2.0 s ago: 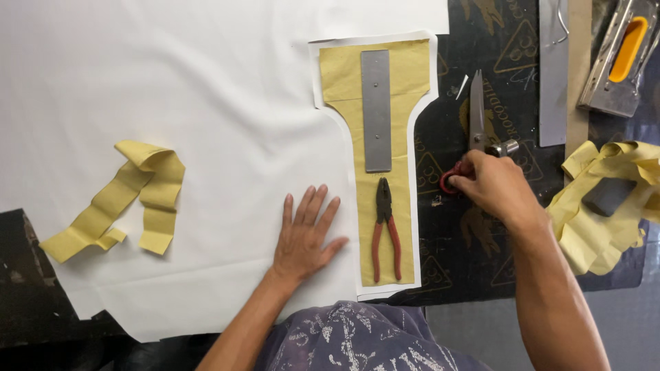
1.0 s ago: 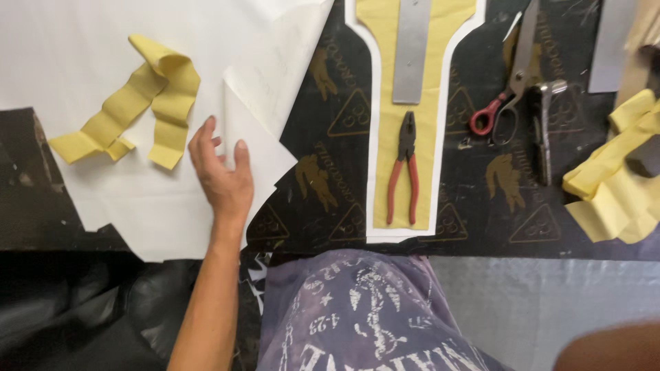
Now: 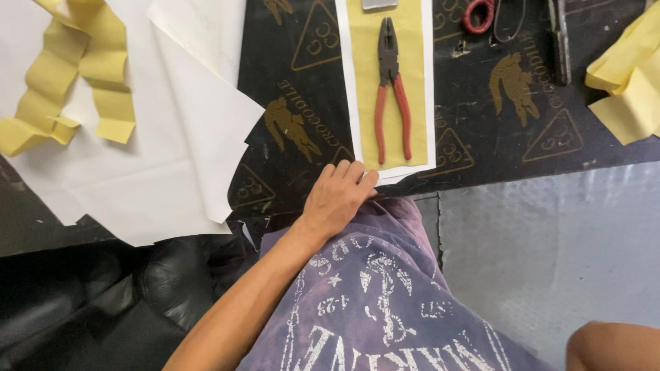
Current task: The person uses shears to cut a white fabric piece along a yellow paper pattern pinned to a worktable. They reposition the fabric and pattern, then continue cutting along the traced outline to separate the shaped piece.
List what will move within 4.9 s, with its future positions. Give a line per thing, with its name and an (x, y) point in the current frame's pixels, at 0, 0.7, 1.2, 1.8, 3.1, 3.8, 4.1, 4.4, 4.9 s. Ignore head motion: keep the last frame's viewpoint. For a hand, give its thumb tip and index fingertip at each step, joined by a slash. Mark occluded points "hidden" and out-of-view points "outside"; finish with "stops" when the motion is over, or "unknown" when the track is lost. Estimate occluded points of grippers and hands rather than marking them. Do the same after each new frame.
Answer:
red-handled pliers: (390, 85) (389, 86) (390, 85) (499, 93) stops
short rectangular metal plate: (378, 4) (378, 4) (378, 4) outside outside outside stops
yellow T-shaped paper pattern: (388, 62) (388, 62) (388, 62) (388, 62) (388, 62) (388, 62) (388, 62) outside outside
thin white fabric scrap: (388, 181) (326, 219) (258, 222) hidden hidden hidden hidden hidden hidden
left hand: (370, 193)/(371, 178) (304, 236)/(303, 232) (280, 235)/(274, 234) outside outside outside outside (375, 11)/outside (344, 14)/outside

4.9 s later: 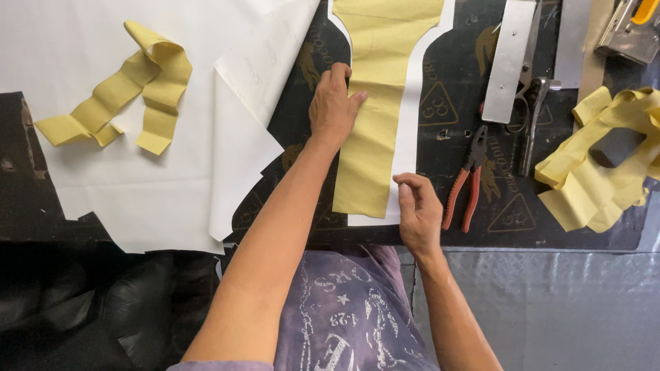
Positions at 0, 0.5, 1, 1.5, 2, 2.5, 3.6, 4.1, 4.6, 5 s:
yellow T-shaped paper pattern: (375, 77) (330, 112) (348, 130) stops
small marking pencil: (398, 182) (417, 182) (386, 196) (389, 195) (405, 197) (413, 198) (408, 211) stops
left hand: (364, 94)/(347, 71) (337, 111)/(326, 87) (371, 218)/(384, 167) (370, 219)/(383, 168) (386, 216)/(406, 168) stops
right hand: (406, 185)/(403, 179) (415, 184)/(413, 177) (384, 199)/(388, 194) (388, 198)/(392, 193) (404, 200)/(407, 195) (408, 202)/(413, 197) (408, 211)/(411, 209) (407, 217)/(411, 216) stops

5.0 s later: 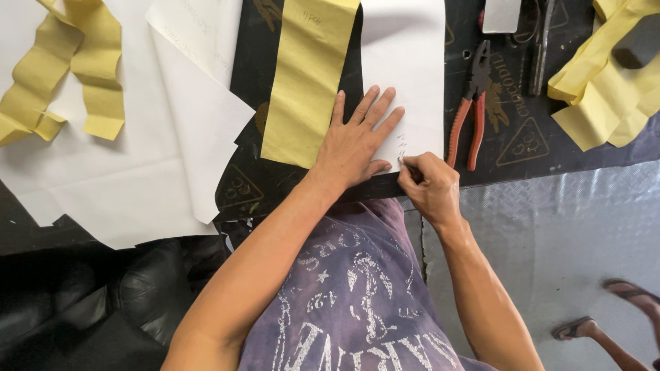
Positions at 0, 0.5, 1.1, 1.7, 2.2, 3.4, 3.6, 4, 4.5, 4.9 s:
yellow T-shaped paper pattern: (308, 64) (308, 64) (308, 64) (315, 29) stops
small marking pencil: (404, 163) (419, 147) (439, 134) (426, 118) (406, 122) (403, 145) (409, 147) (407, 145) (445, 131) (453, 93)
left hand: (386, 169)/(402, 108) (388, 170)/(403, 108) (381, 177)/(392, 131) (336, 123)/(326, 85) (367, 143)/(373, 88) (382, 126)/(397, 64) (384, 127)/(398, 65) (385, 127)/(398, 65) (384, 128)/(403, 67) (402, 134)/(422, 81)
right hand: (405, 165)/(409, 162) (416, 151)/(421, 147) (435, 139)/(443, 131) (423, 124)/(431, 114) (404, 128)/(413, 120) (401, 148)/(409, 145) (407, 149)/(414, 147) (402, 147)/(410, 143) (441, 138)/(448, 126) (464, 89)/(458, 91)

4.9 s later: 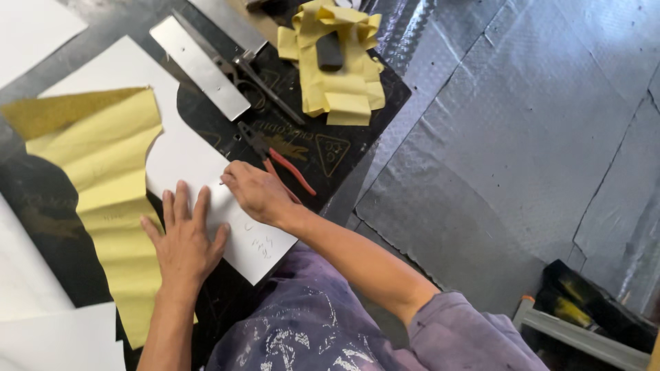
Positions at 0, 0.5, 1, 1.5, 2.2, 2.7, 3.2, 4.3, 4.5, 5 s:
yellow T-shaped paper pattern: (111, 185) (111, 185) (108, 173) (117, 181) (309, 79) (348, 34) (381, 47) (336, 56) stops
white T-shaped fabric piece: (180, 155) (180, 155) (180, 155) (180, 155) (180, 155) (180, 155) (180, 155) (180, 155) (180, 155) (164, 156)
small marking pencil: (224, 182) (209, 164) (211, 156) (213, 157) hidden hidden hidden hidden hidden hidden
dark block weight: (330, 52) (330, 52) (330, 52) (330, 52) (330, 52) (331, 61) (333, 71) (330, 62) stops
left hand: (226, 227)/(204, 188) (183, 231)/(133, 204) (134, 214)/(111, 191) (118, 196)/(107, 189) outside outside outside outside outside outside
right hand: (225, 177)/(230, 176) (200, 180)/(212, 162) (205, 175)/(217, 157) (202, 169)/(214, 155) (354, 20)/(357, 20) (333, 32)/(347, 23) (329, 51)/(350, 36) (314, 48)/(330, 34) (242, 84)/(237, 77) (148, 156)/(148, 135)

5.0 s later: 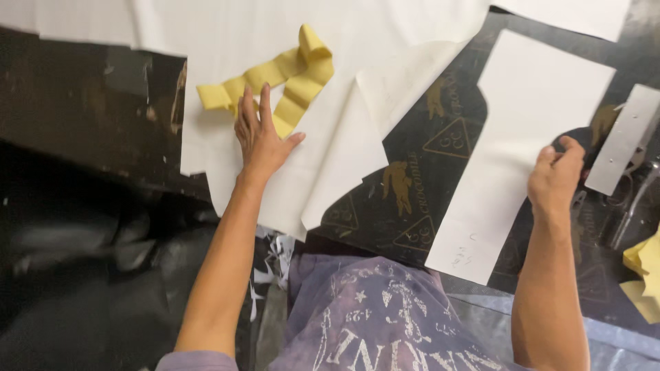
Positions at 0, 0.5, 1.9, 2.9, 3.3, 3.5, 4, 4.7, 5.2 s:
white T-shaped fabric piece: (518, 144) (466, 159) (490, 200) (553, 88) (399, 113) (398, 122) (396, 147) (395, 166) (393, 173)
long crinkled yellow paper strip: (280, 80) outside outside outside outside outside hidden hidden hidden
left hand: (302, 137)/(265, 87) (227, 22)/outside (355, 261)/(384, 199) (569, 38)/(537, 36) (402, 21)/outside (370, 89)/(355, 64) (351, 161)/(347, 135) (343, 191)/(339, 166) (344, 199)/(341, 174)
right hand: (548, 146)/(565, 136) (470, 167)/(505, 160) (536, 173)/(529, 161) (403, 137)/(398, 130) (405, 185)/(408, 199) (411, 188)/(410, 197) (419, 194)/(422, 199) (416, 227)/(428, 234) (421, 234)/(430, 239)

